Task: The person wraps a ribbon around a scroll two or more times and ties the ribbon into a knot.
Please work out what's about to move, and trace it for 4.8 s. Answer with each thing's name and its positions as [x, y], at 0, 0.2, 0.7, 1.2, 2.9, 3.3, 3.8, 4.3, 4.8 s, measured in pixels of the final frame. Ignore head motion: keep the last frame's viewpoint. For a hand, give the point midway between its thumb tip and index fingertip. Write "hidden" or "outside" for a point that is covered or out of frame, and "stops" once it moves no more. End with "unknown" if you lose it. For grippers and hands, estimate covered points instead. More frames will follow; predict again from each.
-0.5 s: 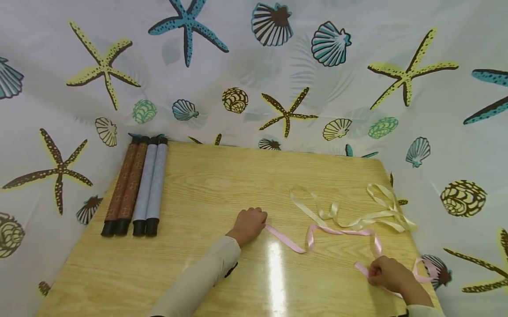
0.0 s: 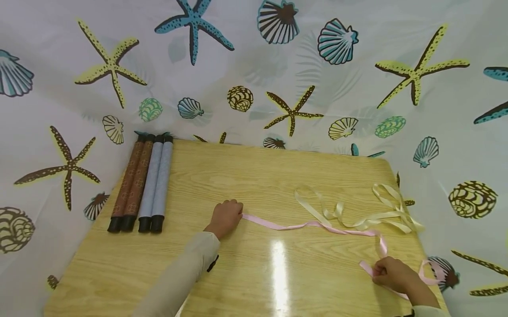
pink ribbon: [333, 230] [328, 229] [305, 231] [303, 233] [299, 234] [299, 233] [302, 233] stops
light blue scroll with black ends: [156, 182] [156, 182] [156, 182] [156, 182] [160, 182] [152, 178] [194, 194] [242, 214] [245, 217]
left hand: [243, 214] [232, 212] [208, 207] [192, 204] [167, 189] [160, 187] [197, 203] [241, 222] [245, 225]

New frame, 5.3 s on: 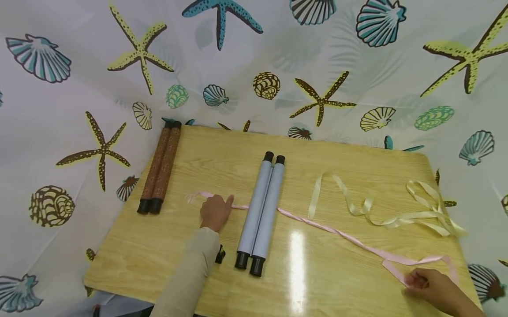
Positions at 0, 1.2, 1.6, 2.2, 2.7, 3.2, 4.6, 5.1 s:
pink ribbon: [330, 230] [314, 230] [297, 225] [286, 214] [282, 211] [281, 210] [263, 128] [263, 128]
left hand: [232, 202] [216, 163] [205, 146] [181, 126] [185, 103] [232, 103] [258, 124] [259, 120]
right hand: [398, 278] [391, 263] [381, 239] [362, 197] [337, 139] [287, 115] [267, 130] [273, 129]

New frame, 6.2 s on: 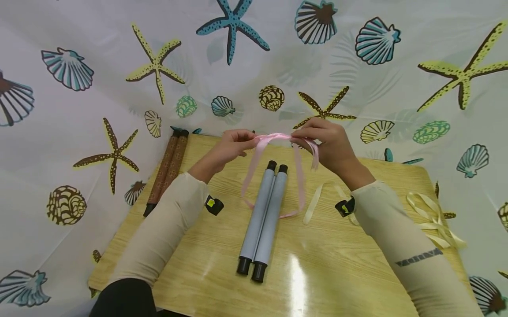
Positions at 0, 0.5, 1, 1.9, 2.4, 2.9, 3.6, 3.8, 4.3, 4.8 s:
pink ribbon: [274, 137] [271, 155] [274, 174] [267, 202] [268, 206] stops
left hand: [260, 144] [236, 144] [213, 149] [177, 161] [150, 172] [199, 180] [251, 195] [246, 196] [241, 196] [243, 181]
right hand: [292, 141] [325, 159] [350, 180] [386, 216] [392, 230] unknown

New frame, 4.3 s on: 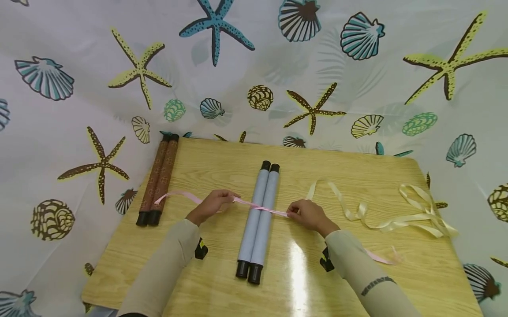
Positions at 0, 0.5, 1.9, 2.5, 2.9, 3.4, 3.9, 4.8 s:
pink ribbon: [260, 208] [261, 208] [263, 209] [260, 208] [262, 208] [263, 207] [262, 201] [257, 198]
left hand: [235, 198] [234, 183] [237, 182] [241, 187] [248, 188] [261, 182] [256, 172] [232, 182]
right hand: [287, 212] [290, 212] [369, 200] [268, 149] [264, 159] [261, 182] [266, 183] [271, 181]

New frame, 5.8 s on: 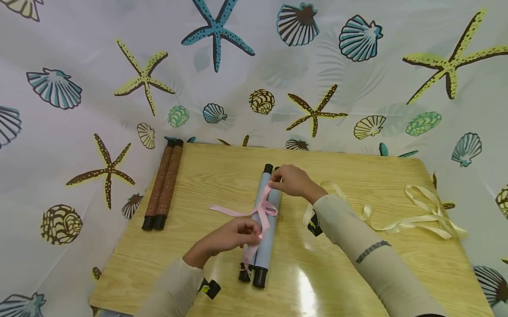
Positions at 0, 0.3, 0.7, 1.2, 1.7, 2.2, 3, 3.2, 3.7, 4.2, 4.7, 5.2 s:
left hand: [259, 236] [286, 257] unknown
right hand: [271, 184] [270, 181] [267, 183] [263, 188] [271, 204] [269, 210] [282, 207] [287, 205] [302, 211] [311, 218] [305, 209] [306, 204]

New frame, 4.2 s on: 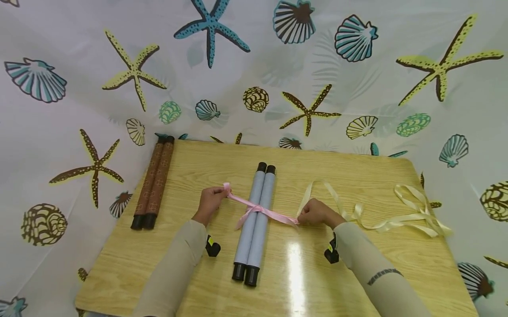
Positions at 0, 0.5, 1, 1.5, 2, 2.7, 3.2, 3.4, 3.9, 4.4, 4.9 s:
pink ribbon: [257, 209] [258, 210] [257, 209] [274, 215] [275, 216] [214, 191] [200, 187] [201, 186] [181, 181] stops
light blue scroll with black ends: [256, 220] [256, 220] [256, 220] [257, 222] [257, 222] [199, 196] [184, 192] stops
left hand: [232, 189] [237, 186] [235, 182] [267, 199] [264, 198] [209, 175] [193, 172] [194, 172] [229, 173] [297, 213] [267, 214]
right hand: [304, 217] [298, 208] [299, 203] [308, 197] [308, 200] [305, 202] [313, 205] [317, 207] [360, 210] [384, 232] [378, 234]

